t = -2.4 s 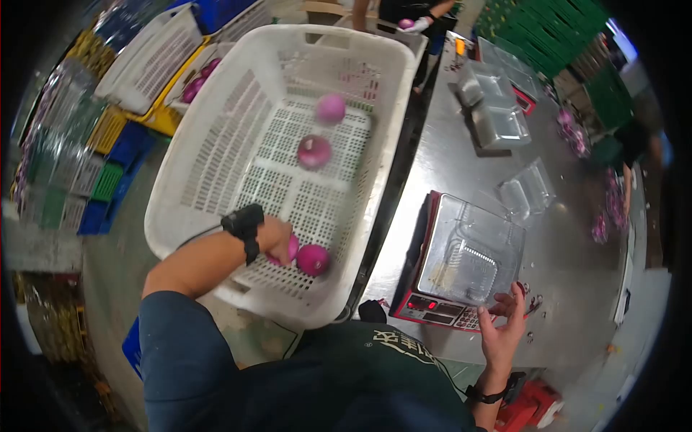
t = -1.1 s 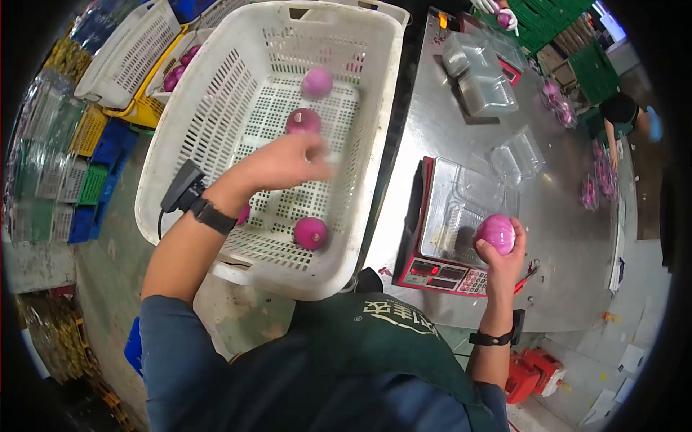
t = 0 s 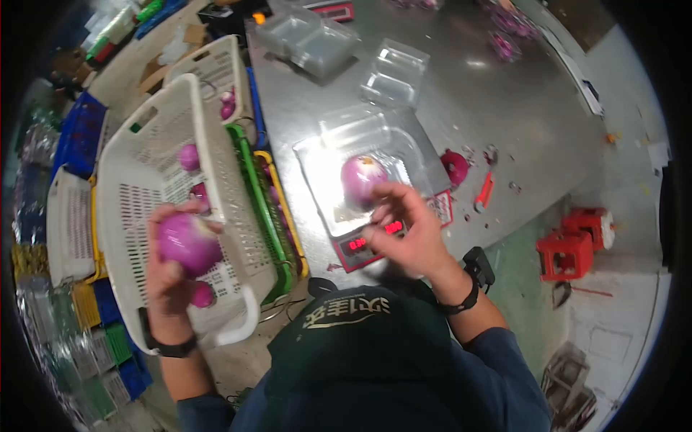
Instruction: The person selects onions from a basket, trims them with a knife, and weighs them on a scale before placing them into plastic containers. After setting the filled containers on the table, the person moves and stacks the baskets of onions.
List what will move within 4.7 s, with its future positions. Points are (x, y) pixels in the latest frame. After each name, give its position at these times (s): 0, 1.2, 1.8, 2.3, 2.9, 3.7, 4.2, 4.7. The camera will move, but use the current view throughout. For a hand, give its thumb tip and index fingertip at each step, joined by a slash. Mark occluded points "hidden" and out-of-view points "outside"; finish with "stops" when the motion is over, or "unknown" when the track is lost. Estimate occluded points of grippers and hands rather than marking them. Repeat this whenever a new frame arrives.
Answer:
pale purple onion: (364, 178) (379, 177) (377, 190) (369, 192) (365, 186) (440, 120) (464, 100) (500, 45)
purple onion: (189, 243) (427, 163) (404, 165) (399, 165) (397, 172) (449, 146) (488, 101) (511, 57)
clear plastic clamshell container: (365, 164) (365, 164) (365, 164) (373, 162) (373, 177) (422, 158) (469, 103) (502, 52)
left hand: (184, 269)/(181, 202) (401, 191)/(371, 165) (390, 207)/(375, 168) (377, 226)/(347, 213) (355, 224)/(352, 225) (417, 193)/(403, 180) (375, 163)/(366, 162) unknown
right hand: (369, 236)/(376, 193) (427, 188)/(438, 135) (406, 186)/(416, 140) (405, 122)/(406, 106) (429, 198)/(424, 184) (465, 161)/(454, 144) (500, 98)/(492, 105) unknown

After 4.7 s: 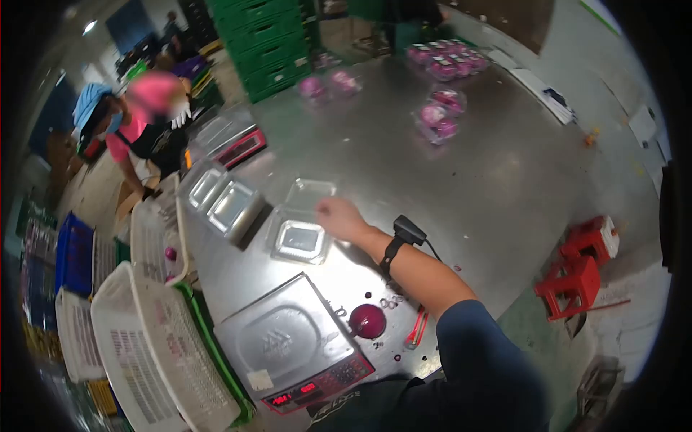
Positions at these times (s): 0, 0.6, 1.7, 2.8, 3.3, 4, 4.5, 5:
magenta onion: (188, 415) (188, 415) (188, 415) (240, 341) (313, 344) (289, 340) (287, 330) (363, 339)
dark red onion: (168, 351) (168, 351) (168, 351) (168, 351) (173, 344) (119, 373) outside (248, 383)
clear plastic clamshell container: (305, 220) (302, 214) (266, 345) (275, 334) stops

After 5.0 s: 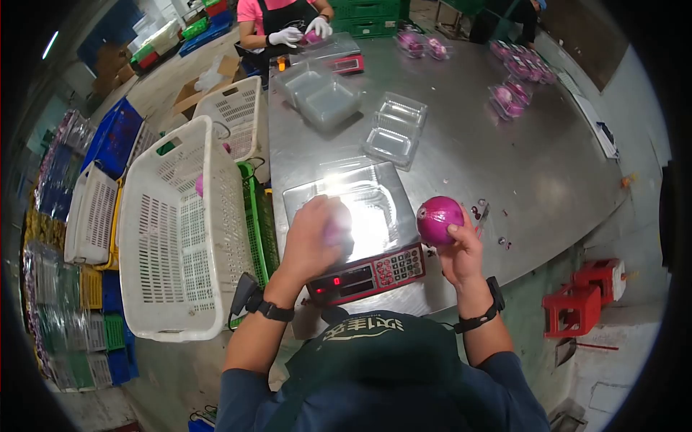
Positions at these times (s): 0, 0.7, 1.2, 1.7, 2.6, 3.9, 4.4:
magenta onion: (440, 220) (456, 227) (439, 231) (388, 219) (359, 220) (412, 192) (475, 163)
dark red onion: (334, 222) (345, 235) (353, 231) (346, 233) (322, 235) (379, 208) (452, 155)
clear plastic clamshell container: (357, 203) (357, 203) (357, 203) (357, 203) (342, 219) (391, 204) (463, 170)
left hand: (338, 245)/(332, 200) (301, 215)/(279, 192) (367, 254)/(359, 217) (356, 247)/(352, 213) (323, 261)/(297, 236) (363, 228)/(359, 215) (338, 174)/(334, 166)
right hand: (451, 227)/(445, 199) (471, 233)/(461, 211) (446, 240)/(444, 211) (381, 235)/(399, 196) (367, 199)/(382, 179) (428, 207)/(426, 193) (480, 155)/(474, 161)

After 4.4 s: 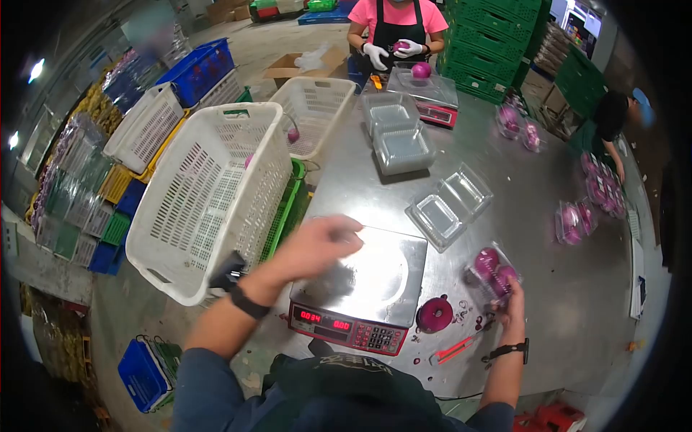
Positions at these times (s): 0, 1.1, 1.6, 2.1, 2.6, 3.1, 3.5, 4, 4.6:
light pink onion: (249, 162) (252, 159) (229, 143) (197, 188) (268, 281) (283, 272) (336, 284) (334, 292) (334, 292)
clear plastic clamshell container: (493, 274) (557, 236) stops
clear plastic clamshell container: (450, 206) (443, 201) (446, 202) (444, 204) (442, 204) (446, 205) (361, 269) (351, 269) (351, 269)
left hand: (357, 246)/(360, 232) (261, 158)/(245, 159) (219, 141)/(230, 137) (171, 193)/(202, 161) (244, 283)/(272, 254) (266, 274)/(288, 244) (339, 306)/(336, 263) (313, 285)/(304, 257) (155, 289)/(145, 280)
right hand: (512, 275)/(504, 276) (417, 221)/(427, 216) (421, 223)/(433, 226) (424, 232)/(432, 230) (425, 237)/(435, 236) (412, 242)/(416, 238) (348, 326)/(359, 316) (445, 328)/(454, 321) (385, 327)/(395, 316)

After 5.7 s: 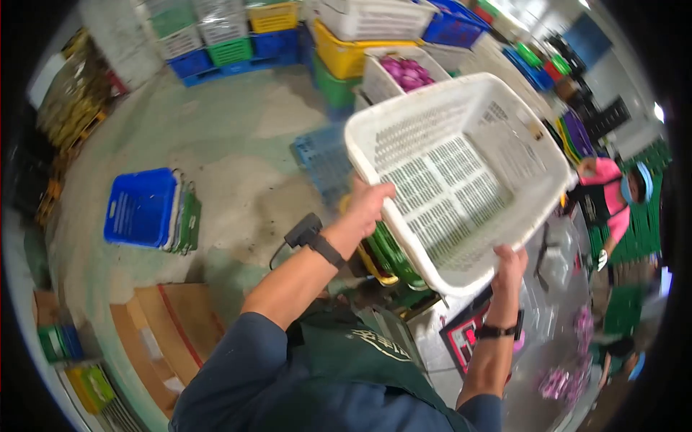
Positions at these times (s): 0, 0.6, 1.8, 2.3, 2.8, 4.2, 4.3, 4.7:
large white plastic basket: (456, 184) (327, 95) (260, 175) (264, 166) (294, 122) hidden hidden hidden
left hand: (394, 194)/(389, 171) (246, 243)/(238, 207) (308, 207)/(309, 203) (306, 196)/(306, 193) (345, 138)/(346, 144) (454, 83)/(451, 84) stops
right hand: (498, 250)/(505, 231) (468, 182)/(470, 138) (417, 145)/(411, 136) (437, 170)/(435, 167) (451, 145)/(450, 144) (499, 131)/(498, 135) (506, 127)/(505, 131) (511, 132)/(508, 137)

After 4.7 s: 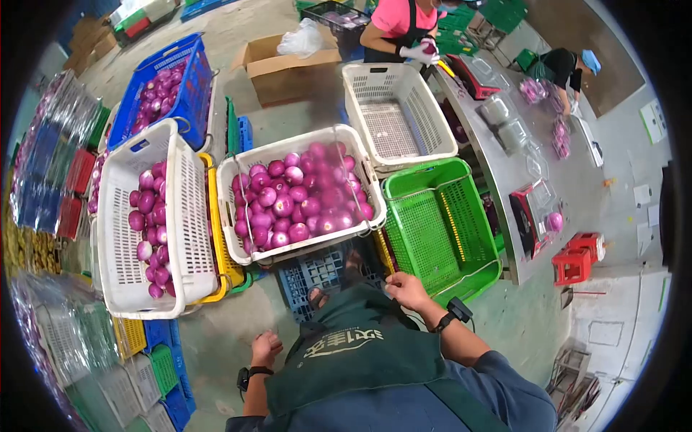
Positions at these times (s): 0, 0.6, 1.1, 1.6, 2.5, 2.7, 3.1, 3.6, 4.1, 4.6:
white onion basket with metal handles: (299, 194) (299, 194) (299, 194) (298, 199) (296, 201) (297, 200) (301, 205) (308, 199) (327, 206) (428, 231)
left hand: (270, 331)/(269, 332) (271, 253)/(270, 257) (251, 237)/(249, 239) (254, 208)/(245, 209) (258, 210)/(251, 211) (253, 212)/(246, 211) (236, 222)/(232, 221) (209, 212)/(203, 214) (199, 179)/(199, 175) (389, 158)/(385, 146)
right hand: (387, 286)/(388, 282) (403, 213)/(402, 212) (390, 213)/(390, 212) (357, 206)/(363, 204) (353, 171)/(357, 173) (355, 172)/(359, 174) (365, 187)/(370, 187) (380, 165)/(388, 171) (418, 248)/(431, 252) (478, 324)/(485, 331)

